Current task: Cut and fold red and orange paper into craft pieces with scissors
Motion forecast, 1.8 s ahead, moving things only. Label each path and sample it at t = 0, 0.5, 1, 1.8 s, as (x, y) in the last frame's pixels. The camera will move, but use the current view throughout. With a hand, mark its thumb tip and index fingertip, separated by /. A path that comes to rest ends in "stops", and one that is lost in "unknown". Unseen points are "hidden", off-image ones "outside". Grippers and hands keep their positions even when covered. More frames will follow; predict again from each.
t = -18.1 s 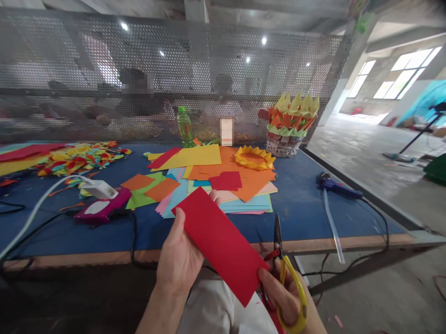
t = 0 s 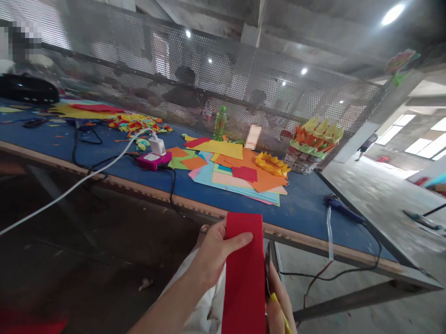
left hand: (255, 236)/(253, 226) (260, 242)/(258, 239) (259, 245)/(257, 238) (259, 246)/(255, 237)

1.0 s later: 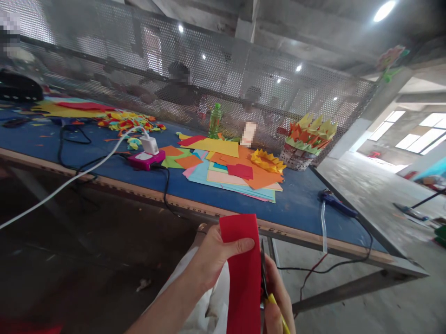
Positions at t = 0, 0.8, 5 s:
red paper strip: (243, 277) (243, 278) (243, 288)
right hand: (277, 304)/(259, 252) (268, 305)/(255, 246) (268, 306)/(251, 266)

